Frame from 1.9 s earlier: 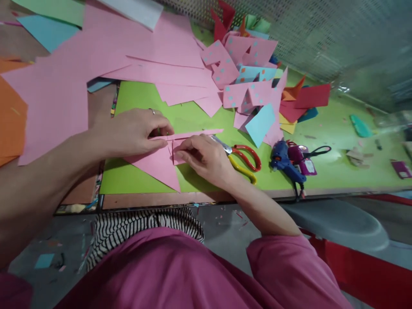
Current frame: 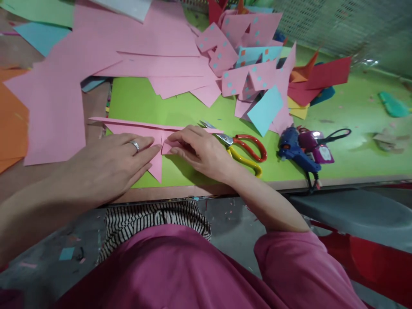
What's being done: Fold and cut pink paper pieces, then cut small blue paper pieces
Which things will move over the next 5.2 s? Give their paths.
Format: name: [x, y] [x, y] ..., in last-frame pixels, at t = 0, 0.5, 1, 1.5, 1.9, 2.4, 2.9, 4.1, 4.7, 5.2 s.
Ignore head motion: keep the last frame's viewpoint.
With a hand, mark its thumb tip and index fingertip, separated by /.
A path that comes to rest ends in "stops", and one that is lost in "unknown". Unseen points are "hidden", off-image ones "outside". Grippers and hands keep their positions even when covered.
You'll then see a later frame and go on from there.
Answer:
folded pink paper: [161, 142] [160, 139] [163, 139] [163, 137] [164, 137] [166, 136] [167, 136] [165, 136] stops
left hand: [145, 159]/[155, 151] [149, 168]/[165, 152] [152, 170]/[165, 160] [161, 170]/[170, 154] [151, 154]/[168, 148] [154, 154]/[170, 144] [153, 156]/[170, 143] [151, 160]/[170, 152] [151, 159]/[169, 151] [154, 154]/[167, 150]
right hand: [168, 150]/[167, 145] [172, 146]/[164, 135] [172, 147]/[169, 144] [172, 147]/[170, 145] [173, 149]/[170, 145] [172, 149]/[171, 143] [175, 147]/[171, 140] [176, 148]/[171, 140] [176, 164]/[173, 149] [182, 174]/[191, 151]

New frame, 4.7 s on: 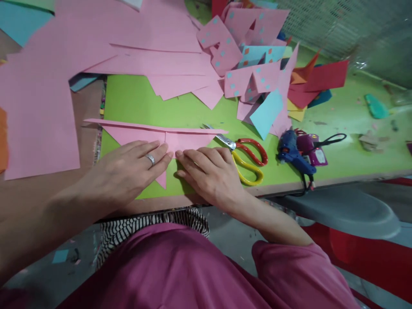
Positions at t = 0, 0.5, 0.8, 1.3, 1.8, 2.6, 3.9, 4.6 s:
folded pink paper: [165, 142] [164, 144] [164, 146] [164, 147] [159, 145] [157, 141] [168, 138] [168, 137]
left hand: [152, 167]/[170, 157] [155, 162]/[168, 156] [154, 167]/[160, 148] [144, 163]/[148, 155] [148, 167]/[139, 158] [150, 145]/[154, 135] [153, 144]/[166, 134] [155, 154]/[167, 152]
right hand: [178, 171]/[174, 155] [184, 182]/[193, 157] [180, 175]/[174, 159] [174, 178]/[169, 169] [167, 167]/[160, 157] [164, 150]/[158, 141] [182, 149]/[170, 146] [183, 151]/[171, 147]

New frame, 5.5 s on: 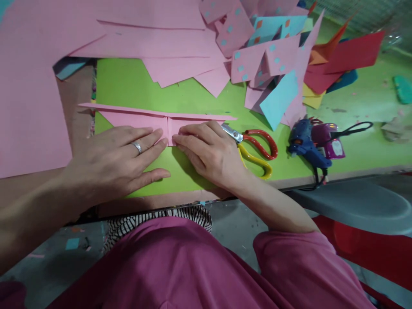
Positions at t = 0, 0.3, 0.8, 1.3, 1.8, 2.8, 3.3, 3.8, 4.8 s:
left hand: [162, 169]/[170, 143] [164, 172]/[171, 142] [162, 169]/[171, 144] [163, 171]/[174, 145] [163, 172]/[172, 148] [160, 164]/[170, 139] [158, 165]/[169, 141] [160, 154]/[162, 132] [156, 158]/[172, 140]
right hand: [183, 145]/[171, 140] [184, 147]/[171, 145] [185, 149]/[169, 146] [183, 149]/[168, 145] [183, 148]/[168, 143] [178, 149]/[163, 138] [177, 150]/[164, 138] [176, 146]/[166, 126] [176, 128]/[166, 118]

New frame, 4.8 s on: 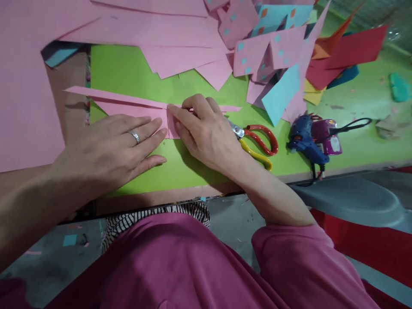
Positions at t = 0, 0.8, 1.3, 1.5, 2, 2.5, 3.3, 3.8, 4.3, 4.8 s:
left hand: [156, 153]/[172, 135] [155, 155]/[172, 139] [144, 155]/[163, 137] [150, 157]/[165, 136] [161, 160]/[172, 137] [161, 160]/[173, 137] [160, 161]/[172, 134] [159, 159]/[169, 133] [158, 158]/[173, 137] [157, 157]/[168, 138]
right hand: [177, 122]/[166, 112] [178, 124]/[163, 110] [178, 122]/[164, 110] [178, 122]/[164, 110] [180, 128]/[172, 127] [178, 135]/[172, 131] [179, 132]/[170, 124] [181, 132]/[170, 122] [178, 132]/[170, 127] [178, 134]/[169, 125]

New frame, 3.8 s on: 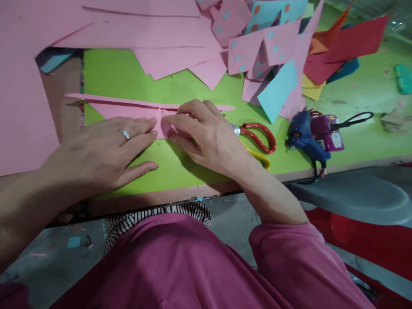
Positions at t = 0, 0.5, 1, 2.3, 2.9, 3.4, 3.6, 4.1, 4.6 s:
left hand: [153, 159]/[163, 133] [153, 159]/[167, 137] [152, 157]/[163, 139] [153, 157]/[160, 123] [140, 163]/[141, 110] [149, 180]/[142, 125] [129, 163]/[122, 119] [121, 141]/[125, 133] [103, 142]/[110, 133]
right hand: [175, 132]/[164, 122] [172, 132]/[165, 127] [172, 134]/[164, 126] [161, 143]/[165, 119] [165, 140]/[159, 120] [163, 139]/[157, 118] [162, 140]/[157, 119] [225, 125]/[211, 111] [202, 137]/[195, 137]

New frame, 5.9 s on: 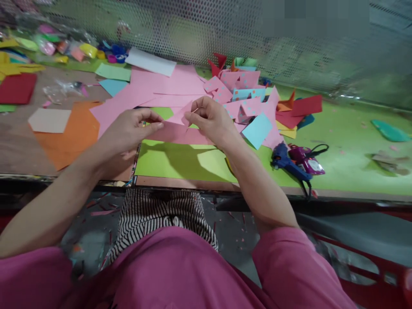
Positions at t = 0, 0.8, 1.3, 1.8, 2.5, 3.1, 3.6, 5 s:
folded pink paper: [179, 130] [180, 137] [178, 144] [179, 144] [178, 139] [180, 134] [178, 124] [182, 126]
left hand: [165, 124]/[162, 125] [165, 121]/[166, 120] [163, 112]/[162, 129] [156, 102]/[158, 125] [166, 129]/[162, 128] [171, 125]/[166, 128] [165, 118]/[157, 117] [157, 121]/[153, 125]
right hand: [183, 113]/[186, 112] [174, 124]/[180, 131] [174, 132]/[178, 138] [174, 129]/[179, 136] [178, 126]/[184, 134] [188, 113]/[204, 131] [205, 123]/[210, 122] [204, 124]/[214, 131]

